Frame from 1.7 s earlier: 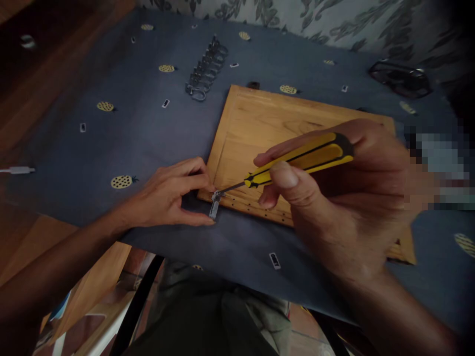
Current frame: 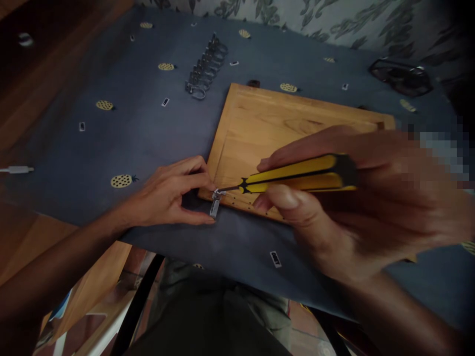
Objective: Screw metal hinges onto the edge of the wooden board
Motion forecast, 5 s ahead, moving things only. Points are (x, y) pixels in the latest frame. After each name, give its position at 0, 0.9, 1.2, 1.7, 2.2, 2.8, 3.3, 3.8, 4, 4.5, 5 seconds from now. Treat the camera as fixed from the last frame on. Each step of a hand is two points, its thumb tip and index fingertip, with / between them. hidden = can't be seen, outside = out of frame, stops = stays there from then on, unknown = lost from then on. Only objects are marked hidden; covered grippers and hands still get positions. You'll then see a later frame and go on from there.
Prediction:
yellow and black screwdriver: (285, 174) (285, 167) (283, 166) (268, 159) (271, 158) hidden (292, 157) (287, 157) (282, 158) (275, 161) (275, 163)

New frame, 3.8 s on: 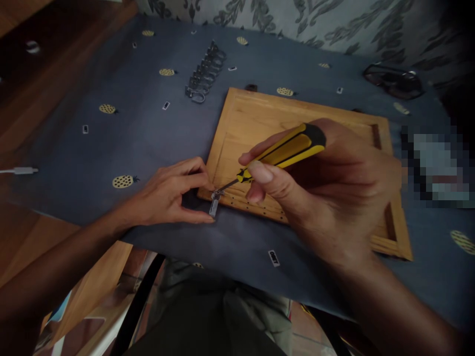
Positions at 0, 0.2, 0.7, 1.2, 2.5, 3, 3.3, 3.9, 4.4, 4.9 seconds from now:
yellow and black screwdriver: (276, 157) (272, 158) (265, 161) (265, 163) (266, 164) (263, 170) (265, 167) (298, 150) (280, 157) (267, 166)
right hand: (229, 180)/(252, 169) (222, 183)/(250, 169) (219, 189)/(246, 180) (217, 188)/(253, 174) (217, 194)/(254, 173) (217, 203)/(242, 180) (221, 197)/(246, 182) (265, 149)/(272, 153) (246, 162)/(261, 161) (215, 186)/(256, 182)

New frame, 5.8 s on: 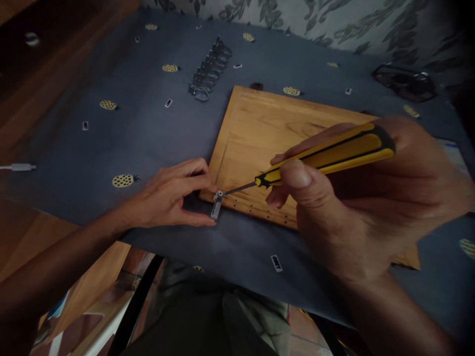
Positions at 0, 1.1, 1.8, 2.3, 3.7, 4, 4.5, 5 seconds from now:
yellow and black screwdriver: (310, 163) hidden (288, 168) (275, 164) (281, 169) (274, 167) (276, 173) (309, 160)

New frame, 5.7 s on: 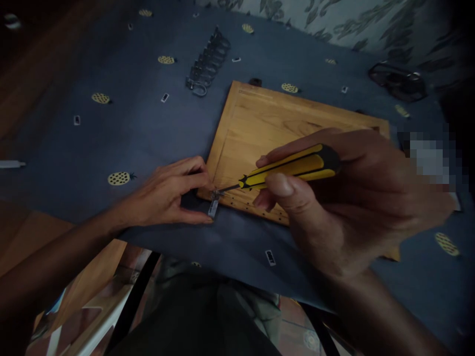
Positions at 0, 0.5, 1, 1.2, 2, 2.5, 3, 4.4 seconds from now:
yellow and black screwdriver: (284, 171) (280, 177) (310, 169) (298, 171) (276, 167) (268, 173) (341, 157) hidden
right hand: (245, 176)/(258, 172) (239, 169)/(303, 190) (296, 149)/(285, 166) (273, 162)/(273, 166) (267, 167)/(271, 132) (250, 161)/(297, 160) (333, 145)/(295, 155) unknown

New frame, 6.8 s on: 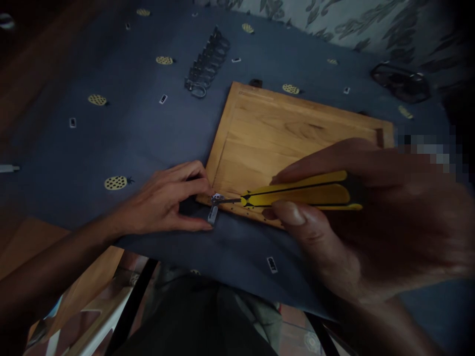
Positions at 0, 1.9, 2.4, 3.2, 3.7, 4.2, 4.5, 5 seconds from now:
yellow and black screwdriver: (294, 196) hidden (305, 198) (274, 185) (279, 195) (289, 191) (294, 189) (282, 197)

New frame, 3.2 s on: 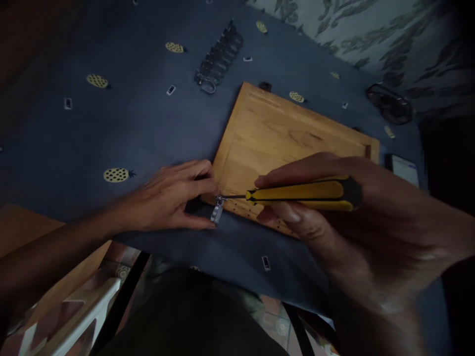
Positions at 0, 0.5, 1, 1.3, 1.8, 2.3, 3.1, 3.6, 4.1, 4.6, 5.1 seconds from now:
yellow and black screwdriver: (297, 195) (301, 205) (309, 202) (313, 200) (303, 207) (301, 206) (299, 205) (343, 201) (309, 200) hidden hidden
right hand: (265, 196)/(264, 178) (247, 203)/(287, 213) unknown

